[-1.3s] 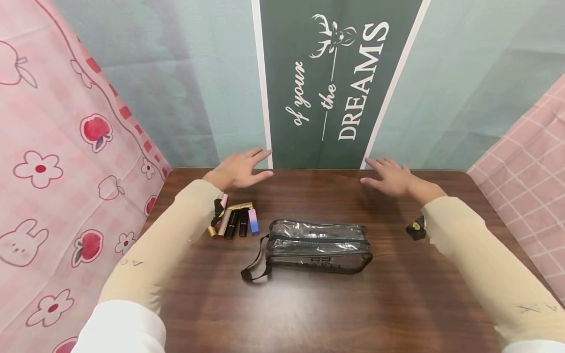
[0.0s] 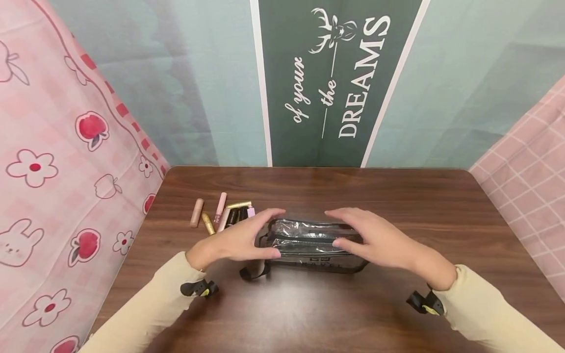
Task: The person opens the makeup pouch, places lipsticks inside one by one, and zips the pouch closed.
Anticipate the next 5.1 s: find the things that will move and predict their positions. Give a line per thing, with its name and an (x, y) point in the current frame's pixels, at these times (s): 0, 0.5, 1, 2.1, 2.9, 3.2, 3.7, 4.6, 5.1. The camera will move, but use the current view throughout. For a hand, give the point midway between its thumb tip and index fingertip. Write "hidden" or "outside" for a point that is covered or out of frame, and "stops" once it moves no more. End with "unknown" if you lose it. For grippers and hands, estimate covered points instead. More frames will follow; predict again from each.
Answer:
clear black-trimmed makeup pouch: (316, 245) (312, 244) (312, 244) (313, 242) (315, 231) (313, 228) (308, 225) (311, 227) (311, 230)
left hand: (287, 233) (288, 242) (285, 249) (285, 253) (283, 232) (282, 229) (284, 221) stops
right hand: (336, 229) (332, 243) (331, 243) (336, 238) (342, 230) (343, 230) (346, 230) (315, 203) (289, 214)

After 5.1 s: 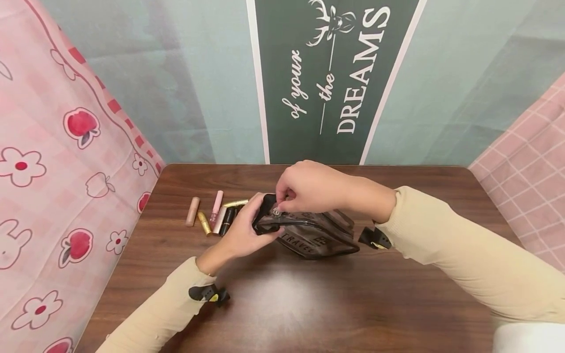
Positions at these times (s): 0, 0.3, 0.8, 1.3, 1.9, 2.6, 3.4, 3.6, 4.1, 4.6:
left hand: (286, 218) (286, 217) (287, 219) (292, 223) (291, 221) (288, 222) (282, 229) (280, 232) stops
right hand: (287, 212) (286, 217) (289, 216) (287, 222) (295, 207) (295, 204) (297, 205) (301, 207) (300, 207) (307, 210)

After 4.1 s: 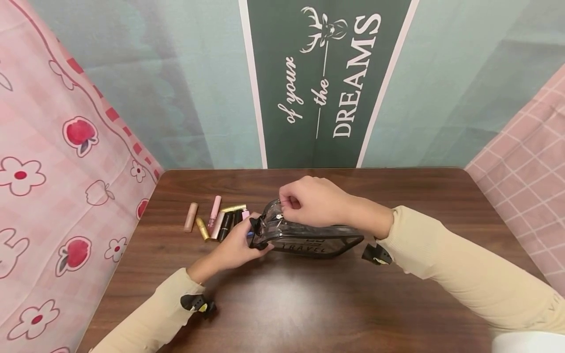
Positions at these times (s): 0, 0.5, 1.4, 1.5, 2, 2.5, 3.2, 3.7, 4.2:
left hand: (276, 238) (275, 238) (274, 240) (275, 240) (275, 239) (277, 236) (288, 228) (288, 222) (288, 222)
right hand: (296, 212) (303, 215) (313, 222) (314, 222) (310, 218) (309, 220) (302, 223) stops

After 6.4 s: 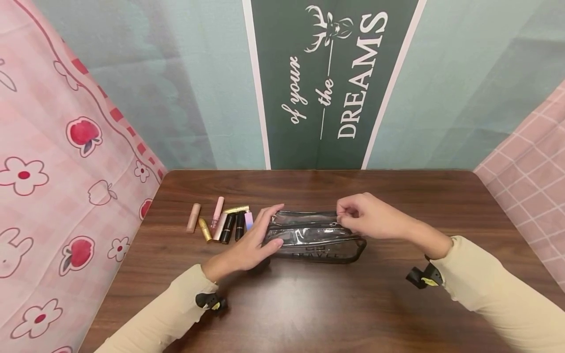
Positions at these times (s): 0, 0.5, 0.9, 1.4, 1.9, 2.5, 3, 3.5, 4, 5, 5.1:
right hand: (353, 224) (367, 227) (373, 226) (381, 226) (383, 230) (383, 234) (373, 241) (369, 241) (371, 232) (353, 229) (353, 229)

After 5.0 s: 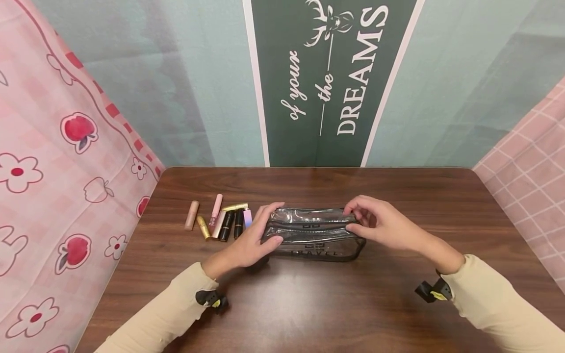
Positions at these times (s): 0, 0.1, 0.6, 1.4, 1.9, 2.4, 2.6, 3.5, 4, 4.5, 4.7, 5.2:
left hand: (288, 222) (288, 222) (289, 221) (289, 223) (289, 221) (288, 220) (283, 213) (236, 192) (199, 194) (191, 209) (193, 213) (192, 214)

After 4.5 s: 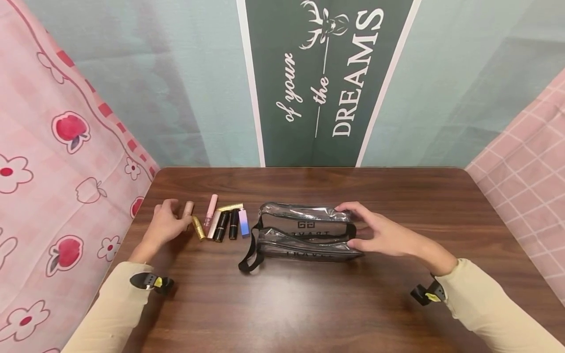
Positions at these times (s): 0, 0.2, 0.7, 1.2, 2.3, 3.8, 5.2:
beige lipstick tube: (186, 213) (187, 212) (185, 210) (183, 209) (182, 203) (232, 184) (307, 223)
left hand: (186, 210) (188, 214) (186, 214) (184, 215) (180, 206) (232, 187) (310, 224)

